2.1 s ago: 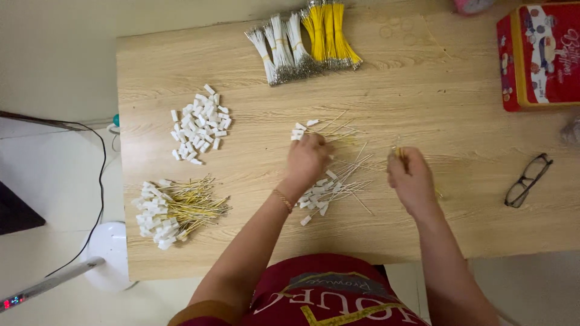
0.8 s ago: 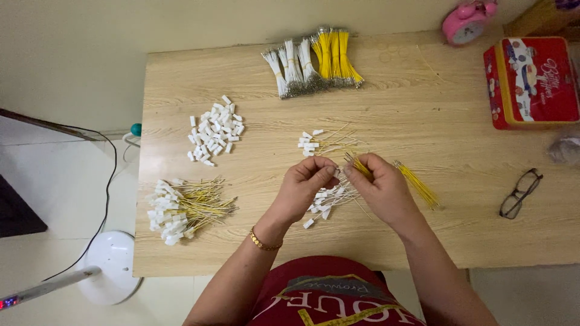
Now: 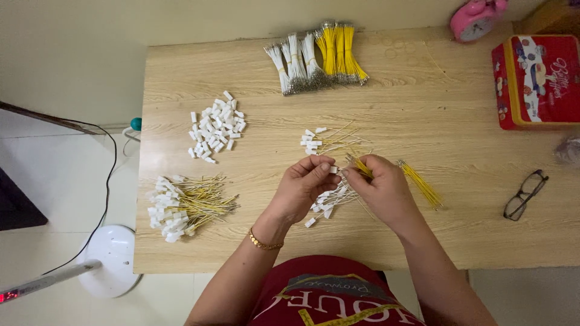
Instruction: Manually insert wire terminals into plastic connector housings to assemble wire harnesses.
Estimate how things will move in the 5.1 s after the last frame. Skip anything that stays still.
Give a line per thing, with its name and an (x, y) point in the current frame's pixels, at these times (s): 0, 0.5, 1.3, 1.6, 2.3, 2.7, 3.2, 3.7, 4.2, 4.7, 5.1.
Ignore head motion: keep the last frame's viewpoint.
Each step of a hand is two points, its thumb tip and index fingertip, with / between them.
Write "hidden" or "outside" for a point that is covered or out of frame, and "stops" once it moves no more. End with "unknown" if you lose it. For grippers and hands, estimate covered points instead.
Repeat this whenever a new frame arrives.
small bunch of yellow wires: (362, 167) (355, 165) (371, 159) (399, 160) (379, 177) (367, 170) (374, 170) (366, 167) (360, 169) (358, 167) (350, 159)
white connector with wire: (333, 169) (338, 171) (320, 139) (317, 140) hidden hidden hidden hidden hidden hidden hidden
white connector with wire: hidden hidden hidden hidden (348, 171) (341, 168) (331, 166) (333, 167) (334, 166) (337, 166) (335, 160)
left hand: (327, 165)/(331, 161) (331, 167)/(334, 165) (320, 135)/(320, 133) (324, 145)/(322, 133) (344, 178)/(346, 168) (341, 176)/(339, 159) (322, 165)/(325, 154) (324, 167)/(327, 156) (326, 166)/(328, 157) (331, 166)/(333, 155) (327, 160)/(329, 151)
right hand: (346, 175)/(350, 176) (346, 174)/(350, 175) (365, 163)/(362, 163) (395, 164)/(393, 167) (363, 169)/(364, 167) (349, 177)/(350, 172) (355, 180)/(356, 175) (352, 174)/(355, 169) (348, 175)/(348, 169) (348, 173)/(351, 171) (343, 166)/(346, 162)

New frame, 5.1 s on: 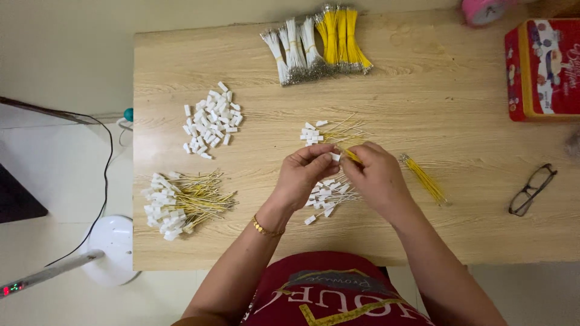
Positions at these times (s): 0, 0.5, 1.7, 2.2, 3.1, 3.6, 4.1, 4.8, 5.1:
small bunch of yellow wires: (352, 156) (391, 141) (361, 167) (360, 169) (359, 172) (359, 168) (349, 163) (398, 140) (366, 151)
white connector with wire: (335, 157) (314, 140) hidden hidden hidden hidden hidden hidden hidden
white connector with wire: hidden hidden (309, 182) (313, 174) (326, 169) (333, 171) (334, 168) (302, 139) (302, 139)
left hand: (328, 157)/(329, 148) (313, 152)/(315, 140) (305, 186)/(307, 179) (312, 179)/(311, 170) (314, 160)/(329, 163) (325, 162)/(333, 166) (328, 159)/(333, 163) (314, 157)/(313, 148) (308, 187)/(305, 179)
right hand: (344, 164)/(347, 159) (392, 146)/(388, 149) (350, 176)/(349, 174) (347, 177)/(347, 178) (349, 181)/(352, 179) (349, 177)/(352, 183) (347, 172)/(349, 173) (389, 144)/(393, 145) (366, 157)/(367, 159)

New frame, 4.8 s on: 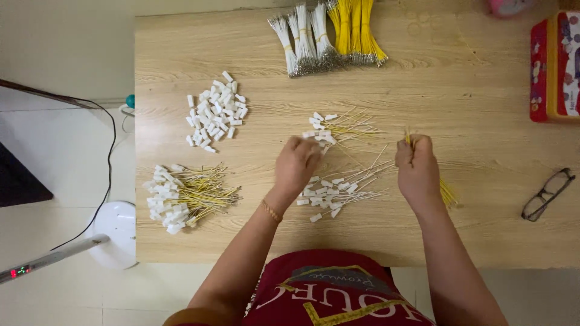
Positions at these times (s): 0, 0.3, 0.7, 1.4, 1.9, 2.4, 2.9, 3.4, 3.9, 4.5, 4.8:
small bunch of yellow wires: (409, 140) (375, 151) (349, 149) (345, 161) (350, 184) (341, 196) (347, 188) (346, 194) (355, 197) (343, 202) (335, 200)
white connector with wire: hidden hidden (313, 182) (311, 165) (319, 184) (316, 195) (303, 193) (305, 194) (301, 196) (304, 197) (308, 197)
left hand: (320, 154)/(318, 145) (312, 184)/(309, 176) (311, 187)/(312, 179) (312, 173)/(315, 161) (321, 186)/(321, 181) (317, 198)/(318, 190) (295, 192)/(296, 178) (293, 191)/(299, 178) (285, 180)/(297, 187) (290, 178)/(298, 188) (294, 178)/(299, 186)
right hand: (399, 144)/(403, 144) (374, 157)/(376, 159) (343, 163)/(352, 155) (336, 169)/(335, 169) (335, 195)/(337, 192) (330, 208)/(334, 204) (329, 200)/(329, 196) (330, 207)/(332, 201) (338, 206)/(339, 202) (330, 209)/(335, 211) (324, 211)/(326, 210)

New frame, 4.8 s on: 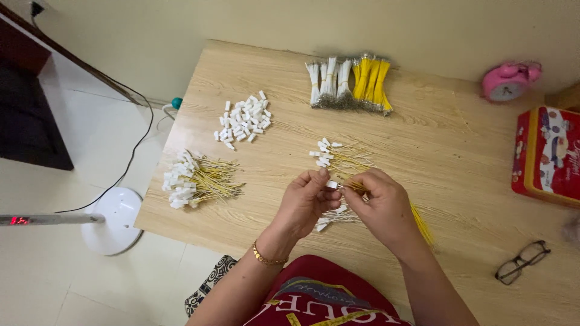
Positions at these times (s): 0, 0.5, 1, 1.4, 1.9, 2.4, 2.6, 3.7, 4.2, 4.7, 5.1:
small bunch of yellow wires: (356, 186) (353, 181) (343, 159) (345, 153) (362, 176) (359, 185) (361, 182) (359, 186) (358, 187) (345, 177) (337, 164)
white connector with wire: (332, 185) (334, 182) (329, 163) hidden hidden hidden hidden hidden hidden hidden hidden
white connector with wire: hidden hidden hidden hidden (301, 196) (329, 182) (329, 182) (331, 181) (336, 183) (335, 179) (325, 165)
left hand: (322, 170)/(323, 180) (327, 168)/(325, 181) (313, 164)/(309, 162) (304, 209)/(301, 202) (300, 202)/(303, 194) (331, 186)/(333, 179) (330, 187)/(331, 181) (324, 174)/(325, 172) (328, 177)/(328, 176) (329, 172)/(328, 173) (327, 196)/(323, 188)
right hand: (345, 194)/(346, 193) (348, 188)/(349, 184) (341, 169)/(343, 168) (348, 158)/(346, 154) (350, 182)/(352, 177) (343, 192)/(343, 188) (345, 189)/(343, 181) (348, 189)/(346, 189) (348, 191)/(346, 190) (343, 181)/(345, 184) (339, 169)/(339, 172)

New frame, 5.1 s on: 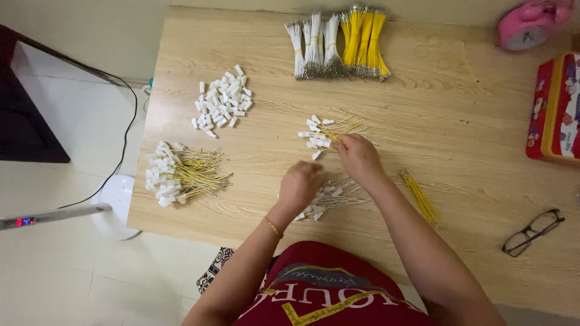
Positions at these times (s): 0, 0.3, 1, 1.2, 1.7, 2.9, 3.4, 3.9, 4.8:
small bunch of yellow wires: (337, 141) (345, 139) (358, 167) (360, 171) (352, 182) (340, 132) (360, 163) (363, 176) (364, 182)
white connector with wire: hidden (324, 184) (323, 163) (325, 172) (326, 177) (323, 136) hidden hidden hidden
white connector with wire: hidden hidden hidden hidden hidden (323, 184) (323, 176) stops
left hand: (329, 176)/(324, 167) (325, 189)/(325, 184) (322, 164)/(327, 160) (318, 162)/(323, 163) (317, 163)/(319, 168) (321, 187)/(322, 179) (323, 181)/(327, 173) (310, 160)/(324, 163) (312, 158)/(329, 161)
right hand: (339, 147)/(340, 149) (346, 144)/(344, 142) (347, 172)/(347, 168) (346, 179)/(346, 172) (336, 189)/(336, 184) (341, 136)/(340, 135) (351, 165)/(348, 161) (345, 180)/(342, 171) (346, 183)/(347, 176)

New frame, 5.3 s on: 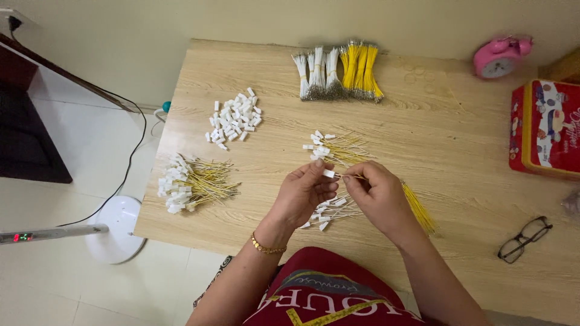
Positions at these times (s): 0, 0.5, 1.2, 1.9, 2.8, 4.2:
white connector with wire: (329, 173) (331, 170) (322, 153) hidden hidden hidden
white connector with wire: hidden hidden hidden (332, 172) (337, 177) (328, 145)
left hand: (318, 162)/(330, 167) (322, 159)/(326, 165) (316, 203)/(315, 192) (326, 172)/(332, 164) (327, 167)/(337, 173) (333, 199)/(333, 194)
right hand: (346, 181)/(344, 176) (342, 170)/(347, 174) (337, 157)/(337, 161) (348, 178)/(345, 174) (358, 186)/(356, 182) (350, 149)/(348, 145)

